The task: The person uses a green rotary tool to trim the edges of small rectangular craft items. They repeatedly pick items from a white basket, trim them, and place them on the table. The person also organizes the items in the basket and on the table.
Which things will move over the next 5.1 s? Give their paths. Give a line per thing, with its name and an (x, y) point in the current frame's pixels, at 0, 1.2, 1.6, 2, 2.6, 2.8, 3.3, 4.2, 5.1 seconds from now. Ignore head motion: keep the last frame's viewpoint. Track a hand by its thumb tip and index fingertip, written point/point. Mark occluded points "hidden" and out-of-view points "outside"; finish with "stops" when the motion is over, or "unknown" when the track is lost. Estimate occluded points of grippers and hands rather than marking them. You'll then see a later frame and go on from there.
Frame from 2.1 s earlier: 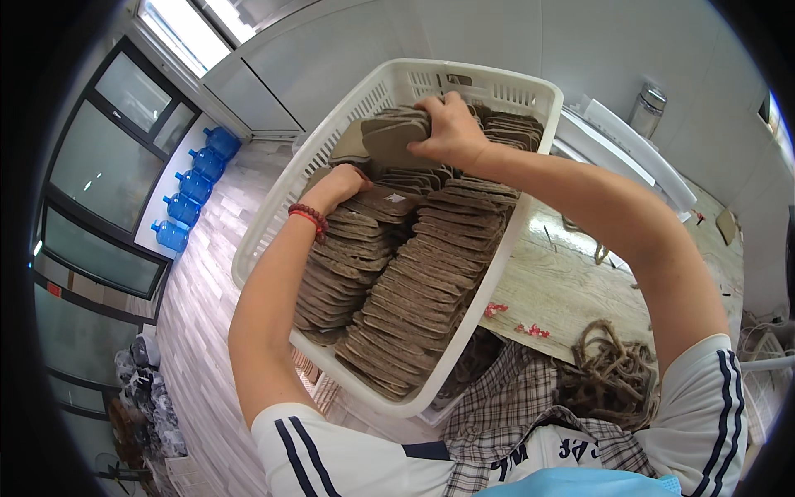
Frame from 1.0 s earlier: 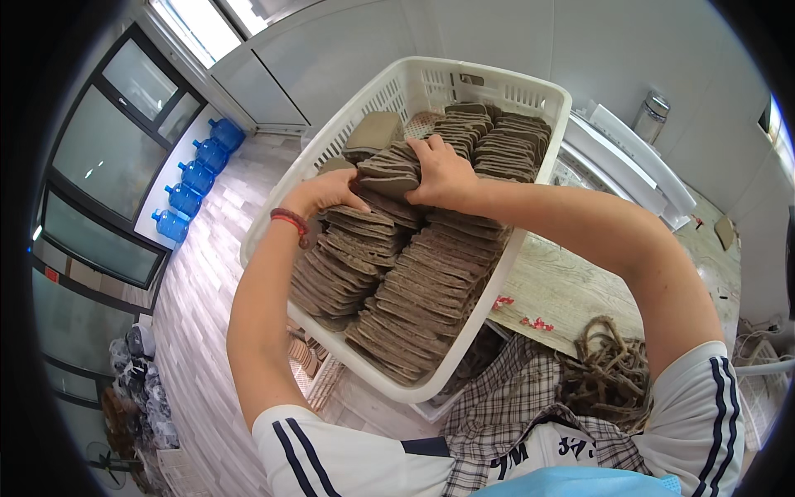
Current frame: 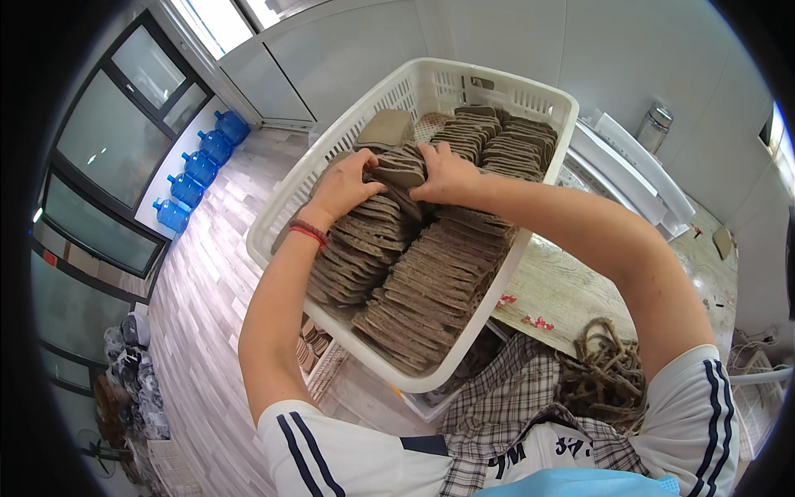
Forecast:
bunch of trimmed brown fabric pads: (397, 165) (421, 168) (435, 164) (418, 159) (426, 168) (423, 167) (414, 159) (416, 162) (423, 170)
small bunch of trimmed brown fabric pads: hidden hidden hidden hidden hidden hidden hidden (427, 143) (496, 155)
left hand: (380, 186)/(373, 166) (416, 175)/(426, 151) (432, 177)/(432, 147) (382, 125)/(380, 126) (407, 173)/(429, 166) (398, 178)/(428, 166) (358, 130)/(359, 123) (393, 136)/(376, 136) (410, 165)/(409, 161)
right hand: (413, 198)/(423, 145) (428, 152)/(433, 148) (431, 151)/(439, 156) (437, 142)/(454, 137) (435, 156)/(430, 149) (432, 158)/(431, 151) (431, 138)/(446, 122) (427, 164)/(429, 138) (510, 181)/(503, 151)

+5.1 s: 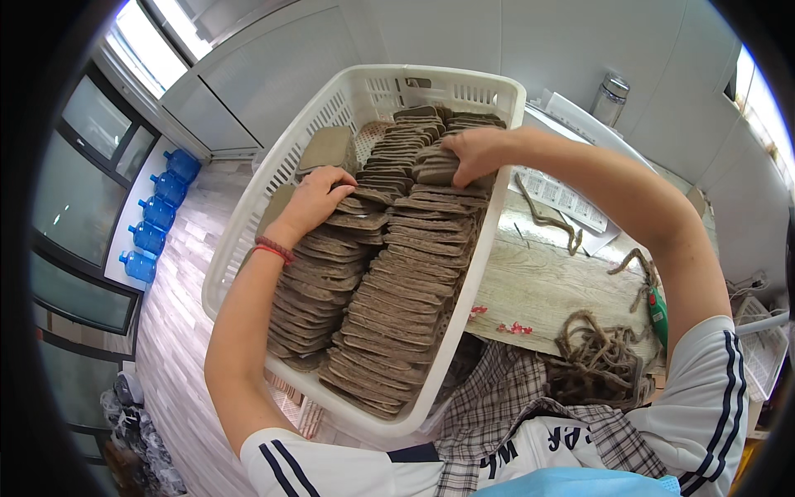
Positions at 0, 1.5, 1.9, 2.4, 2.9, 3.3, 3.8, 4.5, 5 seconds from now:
bunch of trimmed brown fabric pads: (365, 201) (365, 201) (363, 200) (360, 199) (347, 201) stops
small bunch of trimmed brown fabric pads: (437, 164) (455, 144) stops
single brown fabric pad: hidden hidden (348, 188) (358, 138) (357, 191) hidden hidden hidden hidden
left hand: (350, 189)/(349, 184) (334, 161)/(314, 167) (348, 168)/(352, 164) (352, 189)/(358, 190) (311, 189)/(313, 190) (314, 186)/(322, 189) (329, 191)/(324, 201) (327, 188)/(333, 184) (318, 204)/(328, 189)
right hand: (459, 186)/(447, 154) (458, 173)/(456, 154) (362, 226)/(364, 217) (381, 135)/(381, 133) (368, 183)/(376, 178) (358, 195)/(379, 186) (364, 193)/(376, 185) (363, 190)/(373, 177) (371, 193)/(370, 188)

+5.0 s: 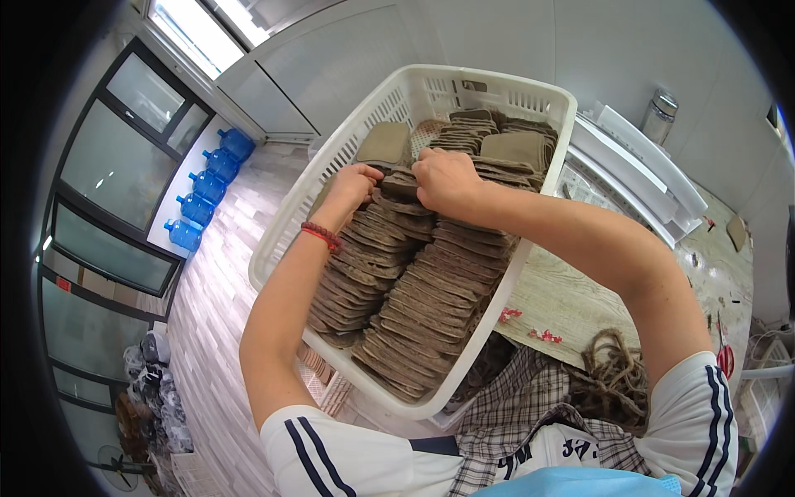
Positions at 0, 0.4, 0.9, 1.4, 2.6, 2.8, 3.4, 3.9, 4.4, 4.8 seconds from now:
tall stack of brown fabric pads: (385, 144) (385, 144) (385, 144) (391, 155) (371, 82) (576, 136) (668, 326) (661, 318) stops
left hand: (372, 194)/(382, 180) (358, 195)/(371, 180) (345, 142)/(339, 142) (387, 156)/(381, 157) (367, 74)/(361, 67) (568, 125)/(560, 113) (652, 342)/(651, 332) (346, 148)/(347, 146) (384, 181)/(371, 178) (387, 188)/(373, 180)
right hand: (424, 189)/(423, 183) (424, 212)/(424, 199) (514, 221)/(515, 203) (647, 300)/(649, 289) (652, 334)/(667, 299) (629, 323)/(652, 239) (669, 317)/(671, 301) (671, 329)/(686, 314) (680, 340)/(690, 324) (680, 343)/(686, 334)

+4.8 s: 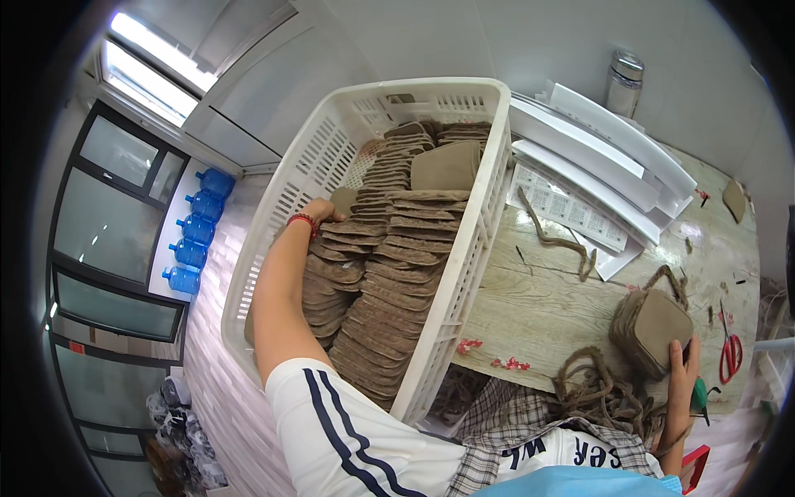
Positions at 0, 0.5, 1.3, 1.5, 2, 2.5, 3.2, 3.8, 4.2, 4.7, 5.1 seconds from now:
short stack of brown fabric pads: (343, 201) (285, 142) (551, 269) (575, 287) stops
tangle of brown fabric trimmings: (602, 398) (602, 398) (588, 399) (584, 398) (593, 407) (485, 422) (451, 401) stops
left hand: (343, 220)/(330, 213) (283, 142)/(261, 139) (536, 261)/(528, 257) (571, 331)/(533, 301) (594, 435)/(591, 396) (476, 418)/(472, 404) (404, 408)/(397, 400) (239, 288)/(243, 280) (269, 254)/(262, 243) (296, 248)/(324, 231) (285, 253)/(318, 237)
right hand: (676, 345)/(683, 332) (669, 350)/(680, 330) (602, 425)/(650, 380) (594, 437)/(638, 395) (585, 429)/(612, 393) (517, 477)/(526, 439) (591, 443)/(600, 421) (584, 428)/(590, 409) (587, 422)/(593, 405) (583, 415)/(592, 399) (582, 416)/(590, 402)

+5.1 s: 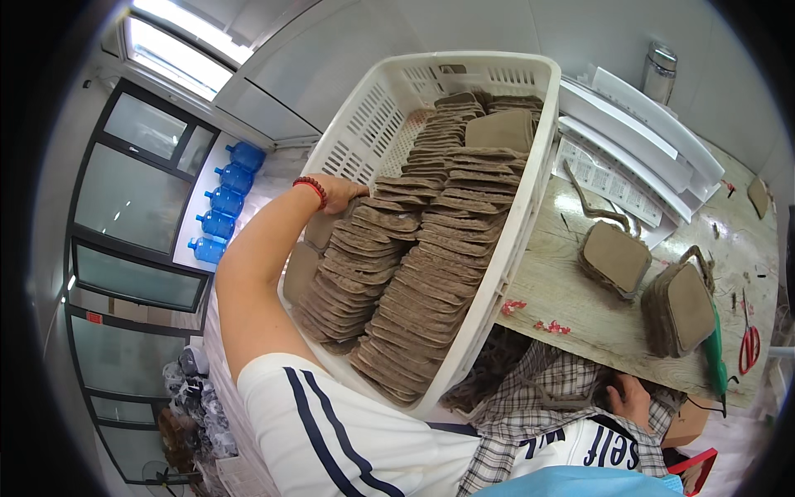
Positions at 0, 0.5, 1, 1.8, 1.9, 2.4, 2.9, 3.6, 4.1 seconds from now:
stack of brown fabric pads: (329, 221) (334, 216) (330, 216) (385, 207) (528, 284) (602, 317) (644, 307) stops
left hand: (329, 210)/(364, 197) (325, 223)/(362, 193) (323, 221)/(351, 196) (329, 211)/(353, 151) (453, 269)/(475, 213) (579, 299)/(575, 296) (612, 349)/(598, 319) (372, 200)/(381, 196) (349, 214)/(374, 197)
right hand: (611, 391)/(620, 378) (611, 394)/(619, 377) (610, 395)/(619, 378) (626, 396)/(633, 380) (632, 387)/(641, 371) (649, 355)/(658, 338) (651, 351)/(663, 344) (662, 356)/(675, 341) (659, 351)/(670, 338)

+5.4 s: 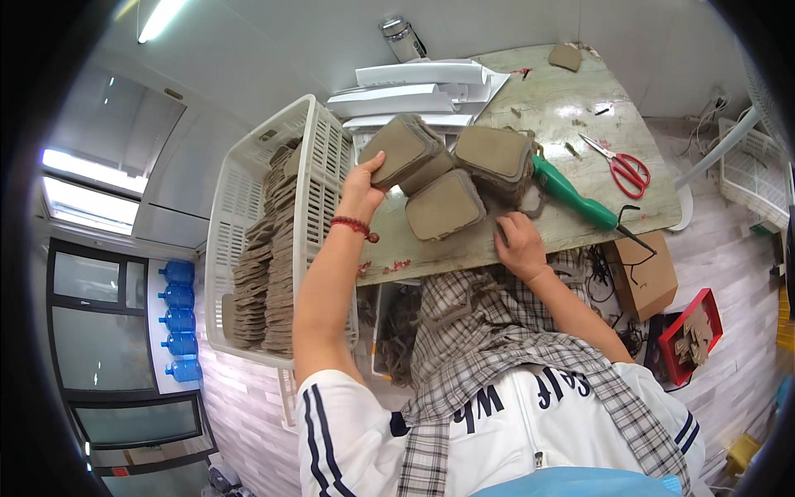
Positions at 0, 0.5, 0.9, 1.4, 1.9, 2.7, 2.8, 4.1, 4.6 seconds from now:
stack of brown fabric pads: (400, 150) (416, 157) stops
stack of brown fabric pads: (230, 317) (230, 317) (230, 317) (232, 326) (231, 325) (227, 301) (254, 301) (362, 203) (362, 203)
left hand: (381, 152)/(386, 151) (281, 172)/(287, 164) (217, 301)/(225, 284) (238, 327)/(244, 299) (235, 325)/(246, 302) (219, 334)/(205, 303) (240, 336)/(227, 305) (209, 309)/(215, 298) (270, 286)/(273, 277)
right hand: (500, 234)/(501, 221) (510, 232)/(509, 219) (513, 230)/(510, 218) (518, 228)/(517, 217) (516, 228)/(515, 217) (505, 232)/(504, 221) (503, 233)/(503, 222) (513, 232)/(509, 221) (525, 231)/(523, 222)

